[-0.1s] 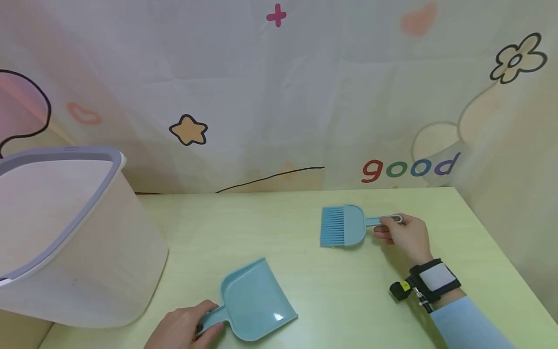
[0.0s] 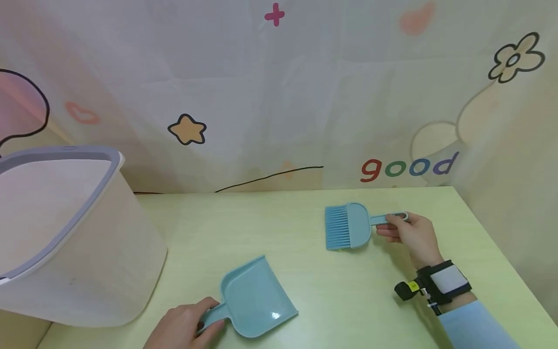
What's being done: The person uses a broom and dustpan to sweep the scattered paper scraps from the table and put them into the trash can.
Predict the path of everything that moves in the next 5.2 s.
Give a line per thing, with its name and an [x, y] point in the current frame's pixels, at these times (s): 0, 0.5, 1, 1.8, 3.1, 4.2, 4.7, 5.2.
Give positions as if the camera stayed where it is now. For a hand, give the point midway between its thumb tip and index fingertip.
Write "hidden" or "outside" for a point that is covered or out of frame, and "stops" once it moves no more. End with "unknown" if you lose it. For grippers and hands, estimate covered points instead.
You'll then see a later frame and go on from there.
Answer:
light blue dustpan: [255, 299] [273, 281] [282, 274] [295, 274] [297, 276] [296, 275] [285, 257] [254, 222]
small light blue hand broom: [353, 226] [352, 199] [345, 231] [359, 224] [336, 242] [327, 252] [350, 236] [376, 237]
small colored paper scraps: [339, 243] [339, 243] [339, 243] [339, 243] [339, 243] [339, 243] [268, 266] [235, 235]
left hand: [232, 309] [249, 293] [257, 286] [271, 283] [278, 278] [275, 280] [264, 263] [234, 238]
right hand: [382, 213] [373, 201] [360, 249] [368, 212] [342, 218] [337, 218] [362, 203] [384, 205]

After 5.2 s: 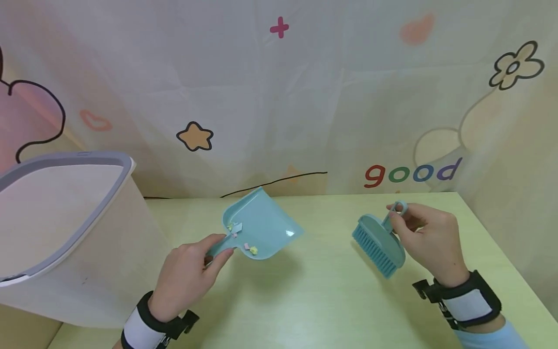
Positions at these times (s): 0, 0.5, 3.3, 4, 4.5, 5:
light blue dustpan: [259, 227] [227, 206] [168, 202] [291, 268] [302, 272] [315, 280]
small light blue hand broom: [380, 242] [419, 249] [411, 249] [410, 249] [409, 250] [387, 236]
small colored paper scraps: [242, 238] [211, 221] hidden hidden hidden hidden
left hand: [239, 243] [208, 230] [148, 246] [270, 271] [282, 274] [297, 296]
right hand: [388, 210] [419, 217] [412, 220] [410, 220] [408, 222] [390, 234]

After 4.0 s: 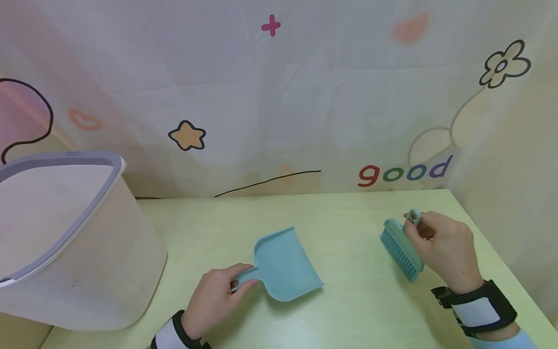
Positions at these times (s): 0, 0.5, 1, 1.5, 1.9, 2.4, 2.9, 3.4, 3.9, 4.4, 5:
light blue dustpan: [285, 267] [295, 271] [309, 278] [307, 284] [307, 288] [304, 291] [303, 293] [303, 293] [303, 293] [303, 294] [291, 295]
small light blue hand broom: [403, 246] [401, 248] [380, 234] [334, 261] [322, 270] [320, 273] [320, 276] [320, 276] [321, 275] [321, 276] [303, 273]
left hand: [263, 270] [275, 274] [291, 295] [309, 314] [318, 317] [318, 316] [318, 317] [318, 319] [316, 315] [311, 313] [304, 309]
right hand: [403, 218] [400, 219] [383, 232] [324, 279] [317, 292] [313, 306] [313, 315] [313, 316] [317, 315] [313, 319] [305, 310]

